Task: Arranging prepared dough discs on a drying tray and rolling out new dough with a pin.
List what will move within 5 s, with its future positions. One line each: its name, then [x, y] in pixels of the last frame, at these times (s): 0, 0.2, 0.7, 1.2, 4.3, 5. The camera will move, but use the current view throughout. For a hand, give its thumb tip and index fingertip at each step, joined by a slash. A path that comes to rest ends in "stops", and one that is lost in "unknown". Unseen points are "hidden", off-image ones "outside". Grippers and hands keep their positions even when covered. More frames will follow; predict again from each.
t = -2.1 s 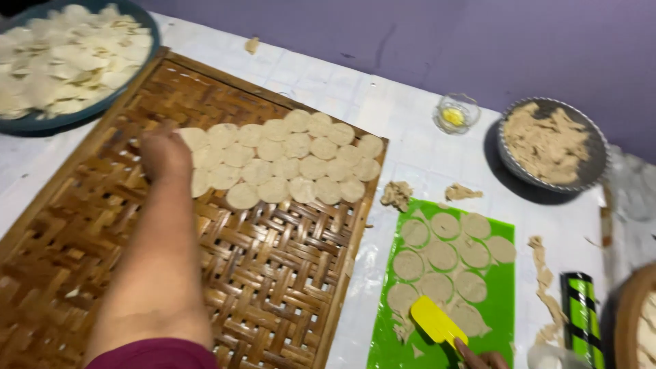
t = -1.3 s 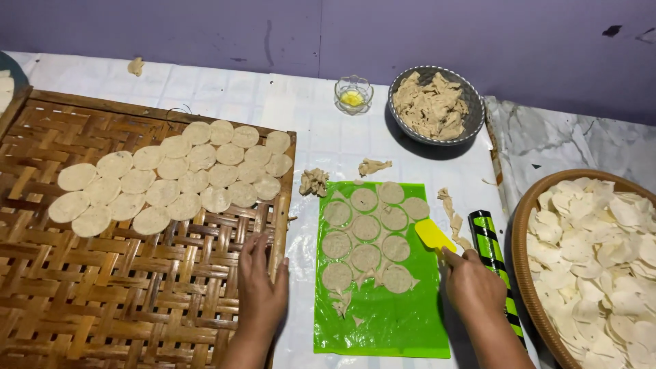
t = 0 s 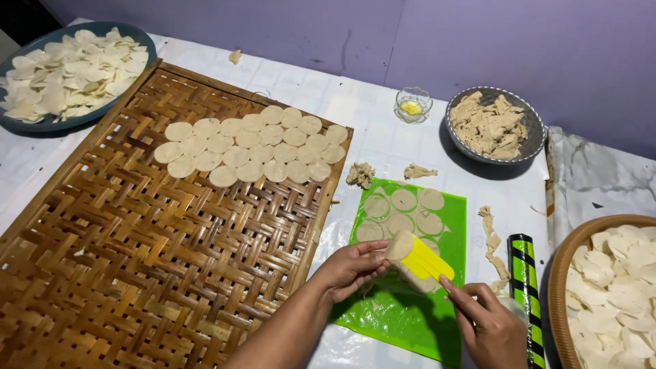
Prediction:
yellow spatula: [425, 261] [428, 263] [446, 271] [440, 287] hidden [464, 218]
round dough disc: [400, 245] [402, 246] [418, 250] [412, 262] [257, 101] [254, 99]
left hand: [380, 261]/[387, 245] [379, 261]/[385, 246] [370, 281]/[378, 272] [351, 290]/[373, 250] [251, 102]/[230, 85] [360, 255]/[363, 234]
right hand: [459, 306]/[443, 280] [459, 306]/[445, 283] [474, 320]/[464, 296] [469, 337]/[457, 308] unknown

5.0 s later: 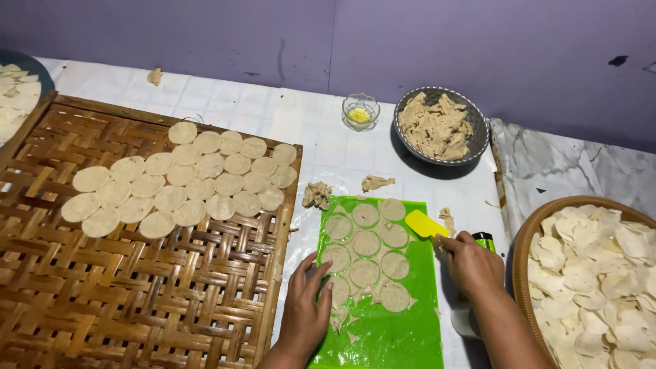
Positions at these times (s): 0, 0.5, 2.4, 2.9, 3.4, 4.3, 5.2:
yellow spatula: [426, 225] [420, 227] hidden hidden [421, 257] [426, 247] [434, 246]
round dough disc: [393, 209] [393, 209] [165, 142] [171, 143] [164, 144] stops
left hand: [330, 288]/[330, 264] [329, 312]/[333, 295] [156, 145]/[157, 137] [157, 139]/[159, 138] [147, 144]/[149, 138] [287, 257]/[291, 239] [316, 313]/[320, 306]

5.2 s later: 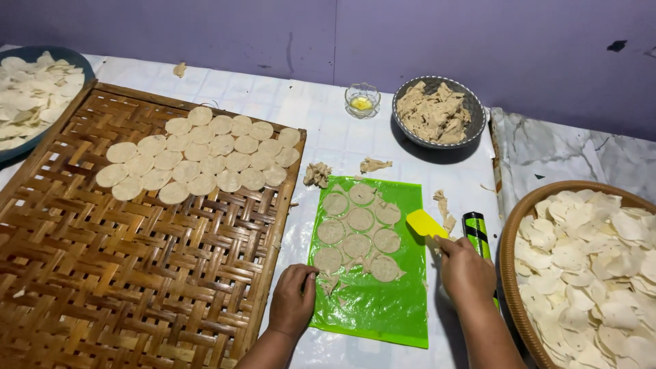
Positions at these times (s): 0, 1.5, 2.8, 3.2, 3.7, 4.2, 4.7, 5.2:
yellow spatula: [426, 225] [389, 271] [370, 266] [364, 263] [356, 264] [359, 260] [366, 255] [363, 256]
round dough disc: [387, 213] [353, 257] [347, 319] [337, 352] [333, 333] [335, 330] [346, 310] [347, 293]
left hand: [311, 280]/[316, 274] [325, 254]/[347, 252] [340, 318]/[346, 320] [334, 350]/[330, 354] [331, 334]/[325, 337] [331, 334]/[326, 336] [339, 316]/[341, 292] [337, 298]/[339, 294]
right hand: [443, 256]/[441, 243] [424, 311]/[405, 291] [369, 323]/[365, 321] [370, 314]/[355, 307] [360, 318]/[353, 316] [361, 318]/[353, 311] [368, 310]/[359, 302] [369, 305]/[361, 293]

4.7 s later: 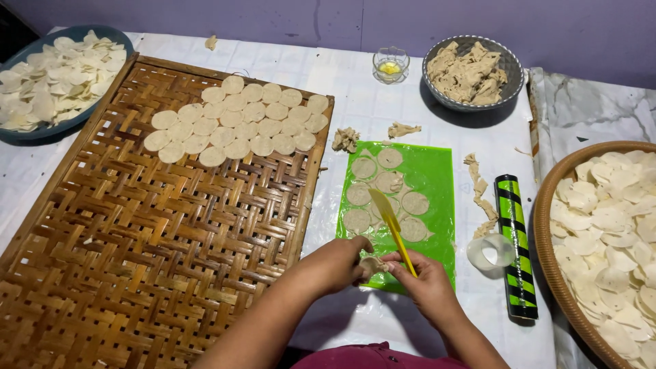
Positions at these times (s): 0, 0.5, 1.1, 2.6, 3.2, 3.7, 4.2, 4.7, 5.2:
yellow spatula: [388, 216] [385, 217] [409, 220] [476, 215] [452, 224] [439, 219] [424, 209] [403, 221] [404, 226]
round dough disc: [369, 268] [370, 252] [293, 190] [298, 164] stops
round dough disc: [415, 203] [415, 203] [415, 203] [415, 203] [415, 203] [415, 203] [400, 199] [374, 212] [287, 169]
left hand: [362, 273]/[364, 252] [360, 258]/[362, 254] [287, 190]/[288, 191] [274, 156]/[283, 163] [320, 210]/[317, 194] [337, 221]/[334, 204] [367, 217]/[379, 220] [361, 212]/[365, 210] [282, 169]/[283, 166]
right hand: [391, 269]/[382, 261] [391, 264]/[384, 253] [416, 263]/[410, 252] [485, 245]/[481, 238] [476, 250]/[467, 233] [458, 241]/[454, 227] [462, 247]/[436, 222] [434, 258]/[416, 231] [438, 263]/[419, 236]

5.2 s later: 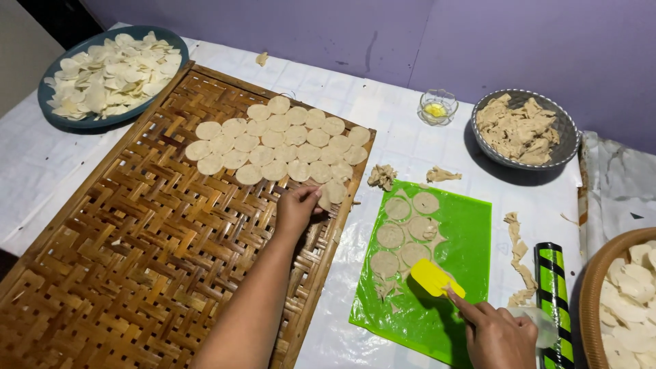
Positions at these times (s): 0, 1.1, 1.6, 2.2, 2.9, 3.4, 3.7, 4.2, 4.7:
yellow spatula: [436, 280] [473, 232] [452, 223] [414, 229] [408, 241] [411, 247] [427, 249] [472, 230] [454, 258]
round dough disc: [425, 203] [425, 203] [425, 203] [382, 223] [246, 192] [230, 184] [230, 182] stops
left hand: [318, 196]/[319, 192] [292, 183]/[292, 181] [313, 212]/[311, 201] [361, 210]/[380, 223] [237, 189]/[241, 186] [219, 180]/[221, 177] [220, 177]/[224, 178] [212, 176]/[212, 174] [259, 188]/[260, 178]
right hand: [470, 329]/[452, 295] [498, 260]/[480, 245] [480, 244]/[461, 236] [455, 261]/[431, 241] [436, 280]/[425, 253] [442, 281]/[426, 258] [469, 286]/[445, 263] [495, 266]/[486, 246] [480, 286]/[469, 272]

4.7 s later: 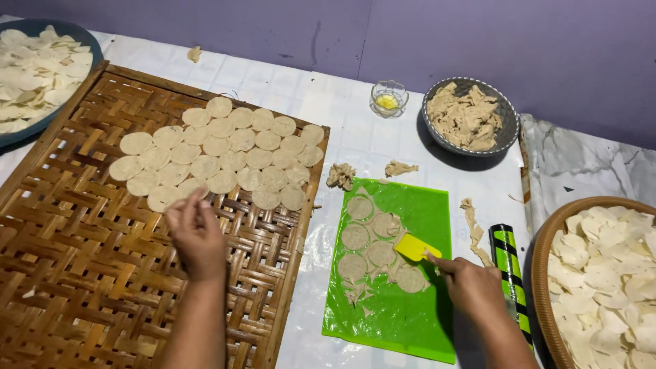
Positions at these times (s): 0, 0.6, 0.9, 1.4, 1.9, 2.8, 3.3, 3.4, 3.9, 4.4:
yellow spatula: [416, 248] [421, 210] [429, 228] [411, 233] [392, 236] hidden hidden [407, 242] [451, 228] [445, 291]
round dough disc: [385, 224] [385, 224] [385, 224] [385, 224] [364, 229] [165, 112] [187, 104] [187, 106] [178, 108] [178, 108]
small dough scrap: [397, 229] [402, 194] [414, 193] stops
left hand: [205, 203]/[205, 191] [324, 264]/[334, 252] [325, 265]/[333, 252] [324, 262]/[333, 250] [344, 236]/[358, 241] [168, 117]/[167, 113] [176, 99]/[179, 99] [174, 101]/[177, 102] [190, 109]/[159, 88] [336, 244]/[334, 222]
right hand: [443, 273]/[431, 261] [442, 239]/[434, 223] [452, 255]/[440, 240] [435, 256]/[423, 243] [428, 272]/[409, 255] unknown

